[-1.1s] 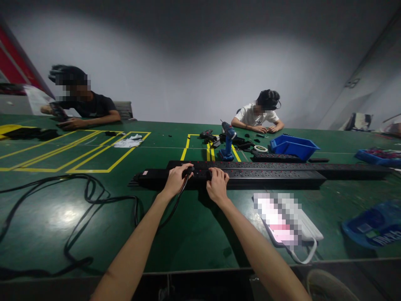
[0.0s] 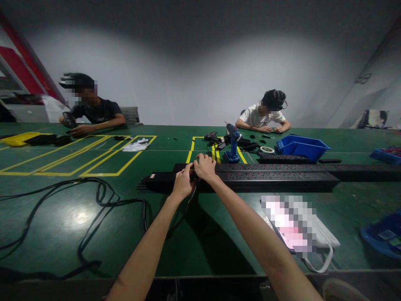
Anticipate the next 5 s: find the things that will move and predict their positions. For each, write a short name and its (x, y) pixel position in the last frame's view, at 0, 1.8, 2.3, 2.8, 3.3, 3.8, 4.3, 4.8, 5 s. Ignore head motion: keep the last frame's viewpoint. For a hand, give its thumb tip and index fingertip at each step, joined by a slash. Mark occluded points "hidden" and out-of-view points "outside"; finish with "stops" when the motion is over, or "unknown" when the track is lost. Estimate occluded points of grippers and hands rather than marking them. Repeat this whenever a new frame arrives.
left hand: (197, 178)/(195, 163) (210, 163)/(206, 160) (209, 162)/(205, 161) (204, 159)/(203, 157) (199, 167)/(201, 160) (193, 176)/(199, 170) (193, 177)/(198, 172) (191, 176)/(196, 173) (190, 176)/(196, 172)

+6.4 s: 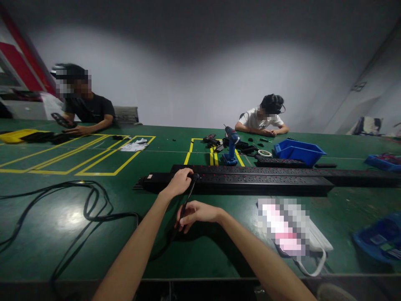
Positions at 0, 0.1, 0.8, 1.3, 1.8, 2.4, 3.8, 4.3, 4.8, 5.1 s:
left hand: (188, 177)/(194, 174) (188, 177)/(194, 174) (188, 177)/(193, 174) (191, 183)/(194, 175) (196, 187)/(193, 174) (196, 187)/(193, 175) (194, 185)/(194, 175) (195, 184)/(194, 174) (191, 182)/(194, 173) (190, 183)/(194, 173)
right hand: (182, 223)/(179, 220) (183, 220)/(178, 217) (189, 190)/(184, 201) (196, 182)/(192, 194) (177, 222)/(179, 222) (168, 225)/(175, 228) (199, 180)/(193, 191) (199, 179)/(193, 189) (193, 175)/(194, 184) (192, 174)/(193, 182)

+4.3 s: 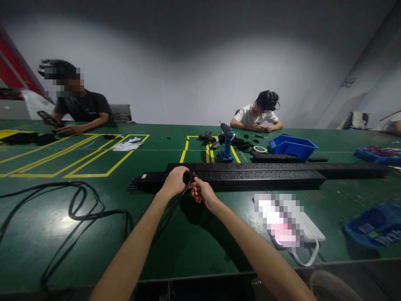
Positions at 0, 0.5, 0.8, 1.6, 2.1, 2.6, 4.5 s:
black power plug with cord: (190, 176) (188, 176) (187, 176) (187, 176) (188, 176) (188, 175) (198, 156)
right hand: (195, 177)/(189, 187) (189, 173)/(189, 182) (188, 172)/(189, 180) (188, 174)/(191, 182) (189, 174)/(190, 182) (189, 172)/(190, 181) (196, 162)/(194, 171)

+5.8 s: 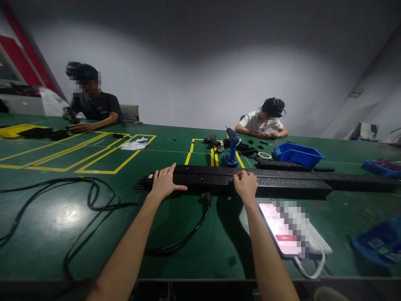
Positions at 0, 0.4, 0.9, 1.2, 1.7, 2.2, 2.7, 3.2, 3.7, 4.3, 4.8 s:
long black power strip: (232, 185) (232, 184) (229, 184) (226, 185) (223, 184) stops
left hand: (187, 186)/(175, 163) (187, 187)/(175, 164) (183, 187)/(172, 166) (179, 186)/(169, 167) (175, 186)/(167, 172) stops
right hand: (237, 174)/(238, 174) (233, 175)/(236, 172) (229, 176)/(233, 172) (225, 176)/(228, 172) (221, 176)/(224, 172) (220, 176)/(223, 172) (219, 176)/(222, 172) (219, 176)/(221, 172) (219, 176)/(221, 172) (218, 176)/(220, 172) (222, 176)/(220, 173)

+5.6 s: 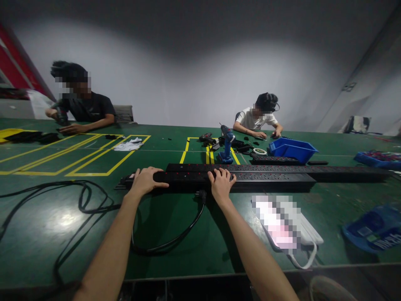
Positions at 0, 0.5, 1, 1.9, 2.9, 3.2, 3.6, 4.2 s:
black power plug with cord: (201, 195) (201, 195) (202, 197) (186, 173) stops
left hand: (168, 184)/(162, 171) (186, 178)/(186, 169) (197, 198)/(210, 192) (189, 176)/(192, 168) (192, 176)/(194, 168) (191, 176)/(190, 165) (191, 176)/(192, 168) (189, 178)/(193, 170)

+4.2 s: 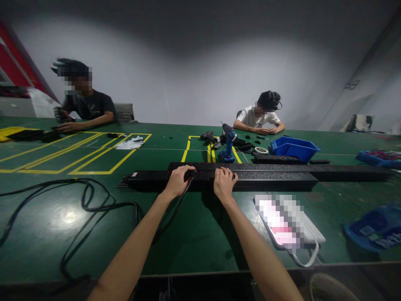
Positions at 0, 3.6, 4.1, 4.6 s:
left hand: (192, 177)/(195, 169) (206, 167)/(201, 161) (203, 162)/(201, 160) (202, 164)/(197, 154)

